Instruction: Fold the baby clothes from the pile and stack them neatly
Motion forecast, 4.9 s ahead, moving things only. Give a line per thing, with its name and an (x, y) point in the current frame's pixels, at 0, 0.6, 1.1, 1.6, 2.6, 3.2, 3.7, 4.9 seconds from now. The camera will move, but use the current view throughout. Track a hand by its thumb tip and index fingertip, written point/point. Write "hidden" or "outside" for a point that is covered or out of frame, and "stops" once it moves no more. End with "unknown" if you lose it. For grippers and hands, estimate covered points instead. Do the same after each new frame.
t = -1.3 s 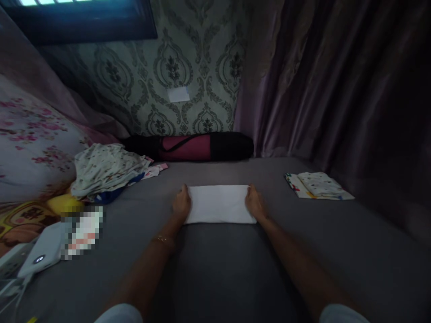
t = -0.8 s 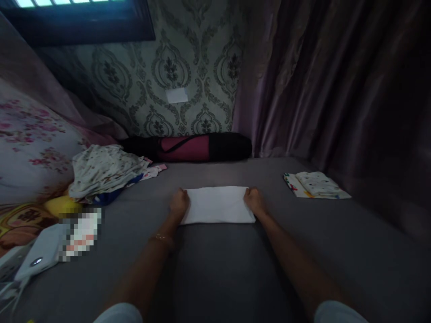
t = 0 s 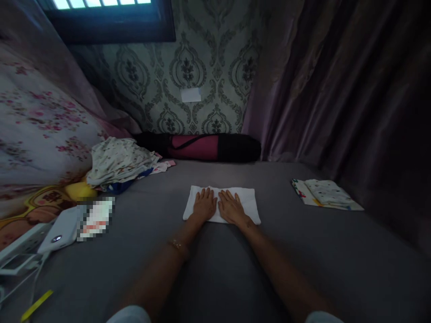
left hand: (215, 199)/(212, 191) (210, 197)/(199, 190) (207, 197)/(199, 190) (196, 199)/(191, 193) (191, 208)/(193, 202) (191, 208)/(192, 202) (191, 209)/(192, 202) (182, 208)/(184, 199)
right hand: (219, 202)/(219, 193) (224, 200)/(228, 192) (236, 201)/(237, 193) (241, 195)/(242, 188) (224, 198)/(227, 189) (220, 202)/(224, 193) (206, 201)/(210, 192) unknown

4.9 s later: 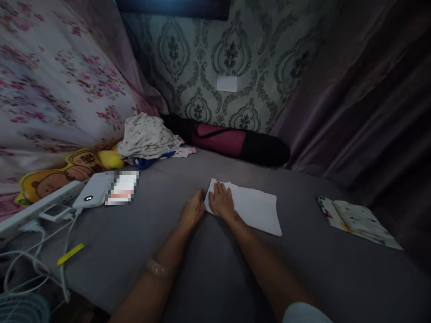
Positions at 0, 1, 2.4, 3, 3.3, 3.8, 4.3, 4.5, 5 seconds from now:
white baby cloth: (242, 205) (242, 205) (242, 205) (241, 204) (243, 203) (258, 212) (256, 211) (244, 209) (243, 210)
left hand: (201, 198)/(204, 190) (198, 192)/(200, 187) (246, 198)/(243, 191) (247, 199)/(243, 190) (248, 199)/(242, 190) (263, 208)/(256, 199) (258, 213)/(256, 199) (255, 223)/(256, 202) (230, 207)/(230, 200)

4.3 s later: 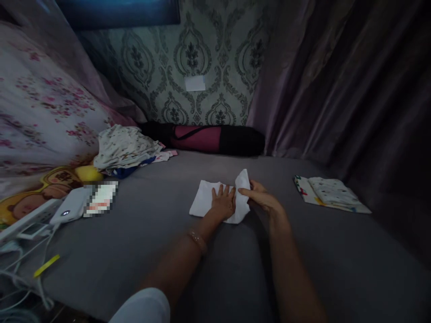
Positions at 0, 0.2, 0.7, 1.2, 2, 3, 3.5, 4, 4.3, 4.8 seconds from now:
white baby cloth: (228, 199) (217, 199) (217, 201) (213, 199) stops
left hand: (234, 201)/(233, 188) (233, 211)/(234, 191) (205, 199)/(207, 194) (197, 192)/(200, 195) (201, 195)/(196, 202) (199, 197)/(194, 199) (193, 196)/(193, 199) (187, 194)/(190, 194) (184, 193)/(188, 192) (183, 193)/(187, 192)
right hand: (239, 190)/(239, 184) (227, 190)/(229, 181) (223, 190)/(227, 182) (205, 192)/(208, 187) (221, 182)/(218, 180) (208, 190)/(216, 181) (208, 189)/(215, 181) (194, 192)/(201, 181) (194, 193)/(200, 182) (188, 208)/(192, 196)

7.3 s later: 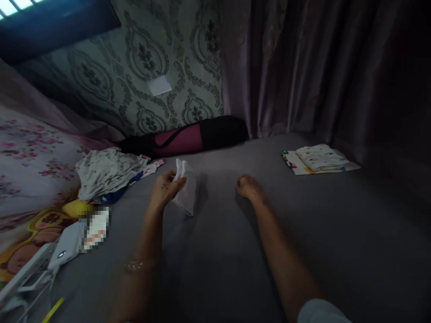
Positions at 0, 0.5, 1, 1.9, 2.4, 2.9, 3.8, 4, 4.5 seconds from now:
white baby cloth: (184, 187) (195, 193) (203, 194) stops
left hand: (185, 178)/(181, 177) (206, 187)/(206, 183) (196, 175)/(197, 171) (214, 181)/(208, 171) (219, 186)/(210, 181) unknown

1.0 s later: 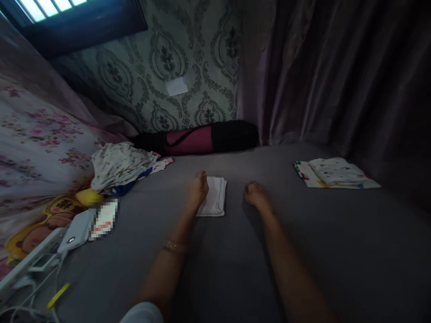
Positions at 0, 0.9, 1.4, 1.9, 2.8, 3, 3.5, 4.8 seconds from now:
left hand: (205, 177)/(206, 173) (223, 185)/(217, 174) (227, 190)/(218, 184) unknown
right hand: (245, 192)/(245, 190) (247, 192)/(245, 192) (246, 192)/(246, 191) (247, 192)/(246, 191) (245, 192)/(245, 190) (245, 189)/(244, 187) (201, 193)/(207, 182) (188, 196)/(188, 188)

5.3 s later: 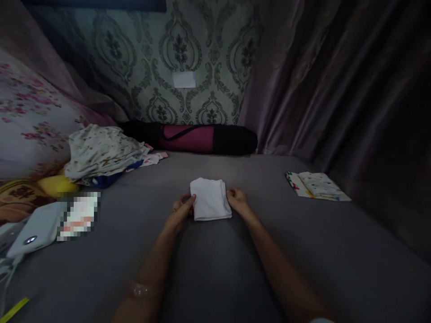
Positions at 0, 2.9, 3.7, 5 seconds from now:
white baby cloth: (210, 199) (320, 180) (315, 181) (316, 182)
left hand: (196, 194)/(193, 196) (199, 217)/(200, 207) (196, 220)/(199, 207) unknown
right hand: (229, 192)/(227, 191) (329, 179)/(327, 176) (325, 175)/(322, 171) (314, 181)/(317, 176)

